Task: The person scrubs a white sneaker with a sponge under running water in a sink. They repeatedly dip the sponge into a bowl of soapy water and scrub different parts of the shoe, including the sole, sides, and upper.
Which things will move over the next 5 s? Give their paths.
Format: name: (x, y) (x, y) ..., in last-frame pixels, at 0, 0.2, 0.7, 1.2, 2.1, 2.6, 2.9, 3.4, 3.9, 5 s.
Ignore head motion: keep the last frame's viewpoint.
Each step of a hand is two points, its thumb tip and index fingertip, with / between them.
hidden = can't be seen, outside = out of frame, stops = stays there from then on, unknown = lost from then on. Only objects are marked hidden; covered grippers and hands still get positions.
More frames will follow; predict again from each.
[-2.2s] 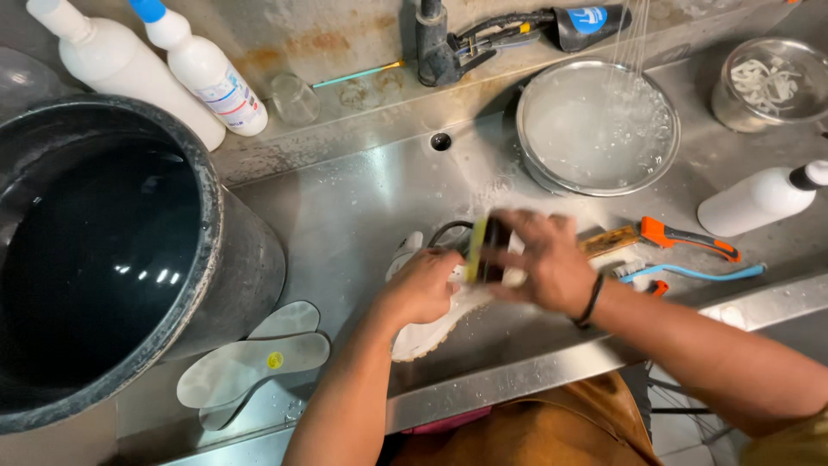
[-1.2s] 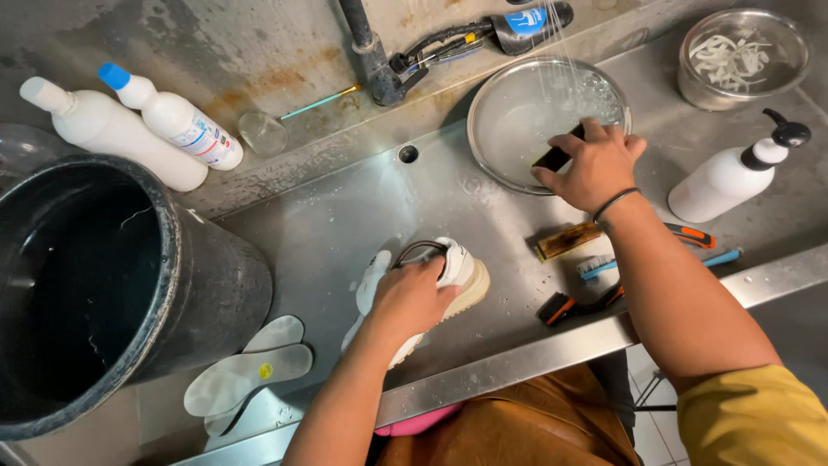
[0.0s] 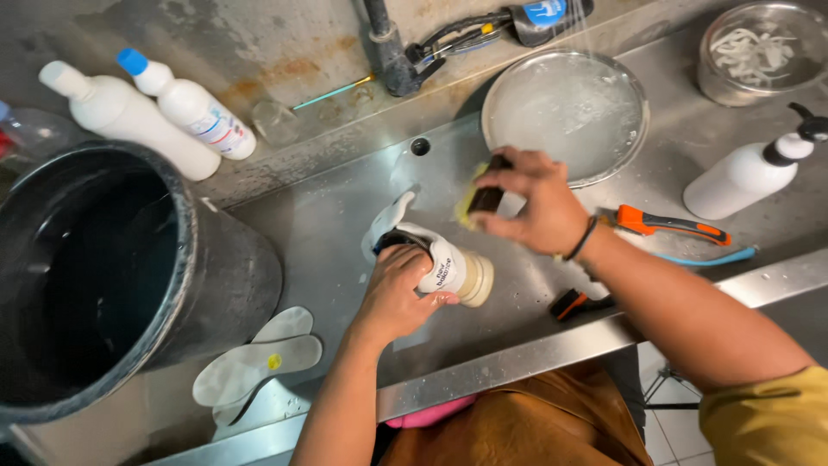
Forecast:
white sneaker: (437, 265) (427, 246) (413, 253) (416, 263) (404, 263) (389, 260) (396, 278) (391, 271) (389, 269) (393, 286)
dark scrub brush with yellow bristles: (484, 193) (476, 222) (558, 38) (522, 126) (429, 206) (540, 151) (407, 241) (443, 212) (406, 236) (422, 245)
left hand: (458, 300)/(427, 278) (452, 283)/(423, 270) (438, 266)/(416, 273) (439, 290)/(396, 267) (404, 275)/(371, 273) (358, 244)/(360, 272) (371, 250)/(366, 279) (366, 255)/(360, 278) (364, 253)/(357, 270) (358, 265)/(360, 276)
right hand: (476, 225)/(474, 187) (470, 257)/(467, 226) (577, 73)/outside (500, 144)/(532, 95) (435, 201)/(429, 182) (519, 166)/(543, 134) (411, 267)/(407, 224) (426, 223)/(434, 203) (412, 237)/(401, 210) (423, 248)/(433, 218)

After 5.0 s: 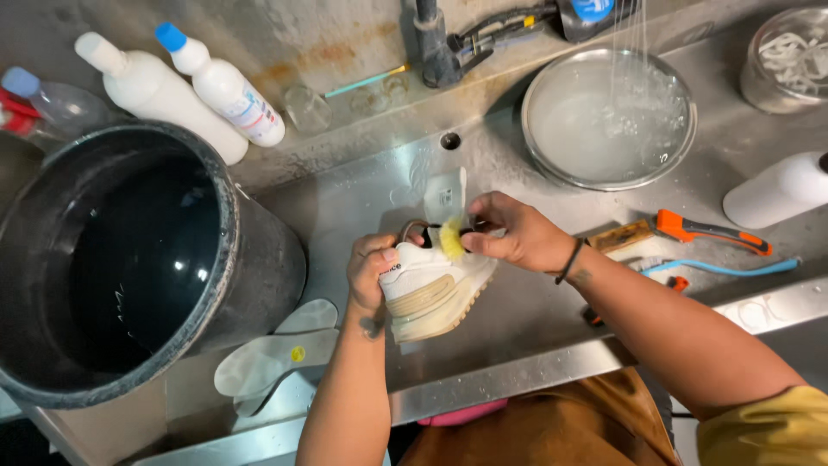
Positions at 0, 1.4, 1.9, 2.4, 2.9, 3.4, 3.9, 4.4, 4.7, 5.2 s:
white sneaker: (437, 280) (427, 273) (427, 270) (424, 275) (420, 276) (414, 270) (408, 265) (400, 270) (396, 269) (398, 262)
dark scrub brush with yellow bristles: (459, 238) (482, 233) (493, 221) (605, 143) (507, 228) (469, 250) (602, 152) (484, 216) (479, 225) (595, 146)
left hand: (403, 256)/(402, 267) (390, 248)/(391, 260) (388, 247)/(394, 259) (386, 243)/(373, 241) (384, 240)/(367, 236) (381, 226)/(367, 221) (361, 234)/(364, 218) (351, 237)/(356, 227) (350, 236)/(356, 224) (347, 231)/(358, 214)
right hand: (462, 242)/(470, 212) (474, 240)/(488, 213) (484, 228)/(513, 195) (578, 152)/(634, 123) (489, 245)/(531, 210) (474, 260)/(496, 217) (577, 178)/(629, 129) (470, 228)/(505, 188) (468, 236)/(500, 202) (570, 161)/(631, 111)

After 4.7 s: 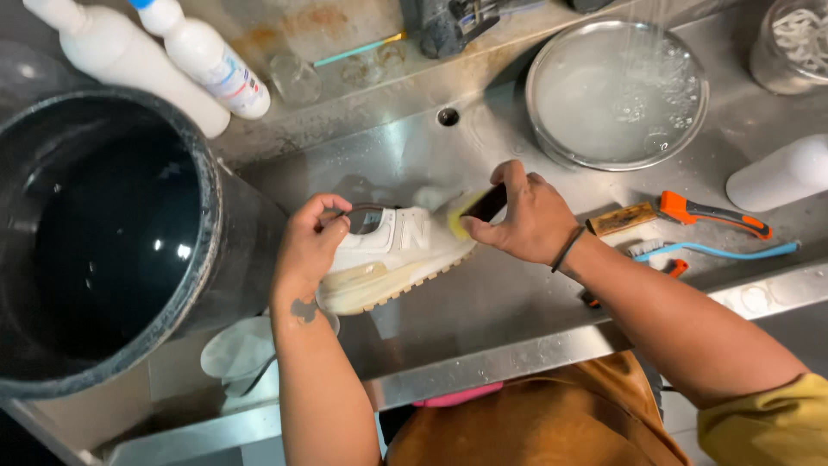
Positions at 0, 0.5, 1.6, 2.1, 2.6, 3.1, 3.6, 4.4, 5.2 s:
white sneaker: (392, 256) (394, 250) (411, 249) (413, 227) (432, 234) (448, 271) (446, 256) stops
dark scrub brush with yellow bristles: (479, 210) (599, 125) (547, 156) (612, 128) (614, 133) (449, 233) (479, 176) (586, 107) (481, 176)
left hand: (343, 222)/(349, 210) (340, 218)/(351, 199) (362, 226)/(374, 209) (476, 264)/(496, 203) (420, 227)/(413, 200) (453, 241)/(433, 233) (445, 240)/(428, 236) (439, 240)/(426, 250) (447, 240)/(429, 239)
right hand: (468, 222)/(501, 185) (574, 142)/(639, 88) (538, 192)/(568, 133) (584, 151)/(646, 94) (586, 152)/(638, 100) (448, 262)/(457, 181) (463, 192)/(492, 140) (566, 119)/(617, 72) (470, 201)/(490, 147)

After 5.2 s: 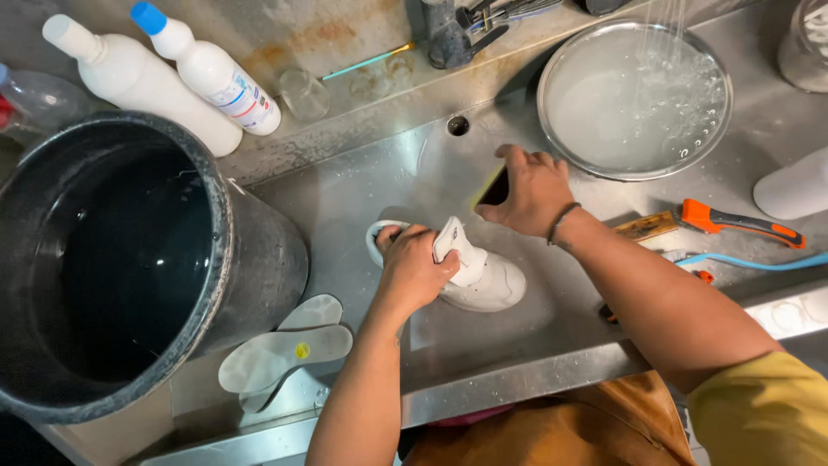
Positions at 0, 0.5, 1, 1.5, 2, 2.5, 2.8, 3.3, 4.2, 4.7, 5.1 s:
dark scrub brush with yellow bristles: (493, 189) (605, 105) (488, 191) (454, 227) (597, 115) (450, 229) (457, 224) (579, 118) (532, 85) (481, 198) (517, 206)
left hand: (459, 254)/(441, 252) (462, 257)/(442, 251) (459, 265)/(439, 260) (463, 248)/(443, 260) (457, 256)/(440, 259) (462, 253)/(441, 255) (457, 254)/(438, 253) (462, 259)/(442, 254) (461, 263)/(440, 247) (460, 266)/(444, 233) (461, 261)/(445, 232)
right hand: (482, 214)/(502, 159) (580, 134)/(638, 71) (481, 218)/(494, 157) (456, 250)/(475, 183) (566, 141)/(631, 77) (451, 251)/(461, 186) (455, 243)/(476, 187) (552, 144)/(610, 92) (501, 121)/(498, 96) (469, 191)/(473, 165) (508, 222)/(504, 165)

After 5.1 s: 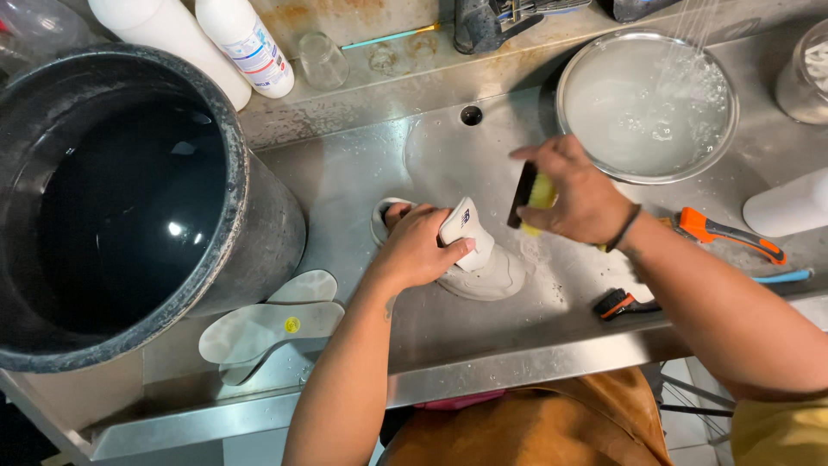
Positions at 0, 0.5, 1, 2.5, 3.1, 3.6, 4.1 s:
dark scrub brush with yellow bristles: (532, 197) (638, 128) (658, 110) (561, 151) (472, 218) (542, 166) (549, 183)
left hand: (472, 246)/(455, 217) (470, 233)/(466, 234) (486, 248)/(497, 208) (476, 229)/(475, 213) (458, 215)/(470, 199) (462, 215)/(468, 201) (454, 221)/(432, 231)
right hand: (521, 212)/(523, 155) (626, 132)/(642, 112) (668, 115)/(681, 81) (608, 174)/(573, 159) (490, 220)/(477, 199) (550, 186)/(555, 159) (552, 209)/(560, 168)

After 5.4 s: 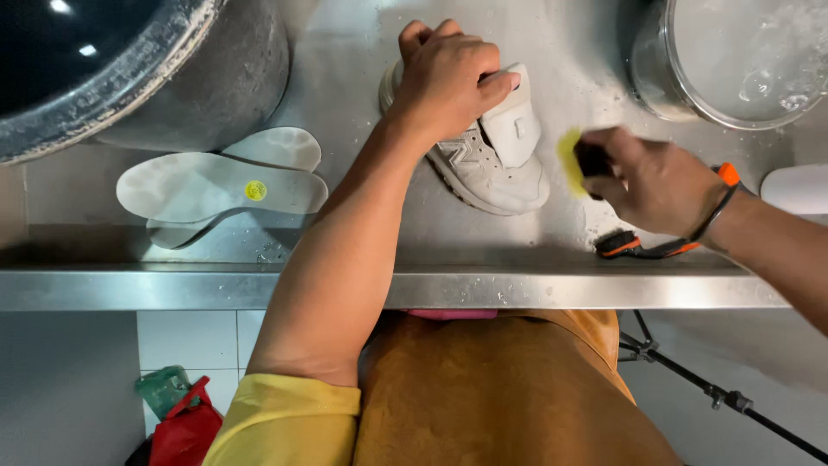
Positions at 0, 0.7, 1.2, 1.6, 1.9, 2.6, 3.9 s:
white sneaker: (481, 145) (491, 131) (488, 135) (482, 135) (485, 134) (464, 150) (472, 122)
dark scrub brush with yellow bristles: (585, 162) (737, 15) (558, 191) (548, 191) (560, 183) (742, 38) (594, 129)
left hand: (514, 77)/(471, 93) (523, 62)/(490, 68) (523, 68)/(490, 76) (523, 70)/(486, 80) (530, 73)/(490, 80) (505, 65)/(452, 105) (480, 51)/(456, 81)
right hand: (595, 186)/(590, 134) (732, 49)/outside (579, 212)/(555, 177) (561, 219)/(547, 178) (570, 200)/(561, 165) (727, 55)/(762, 1) (603, 156)/(600, 99)

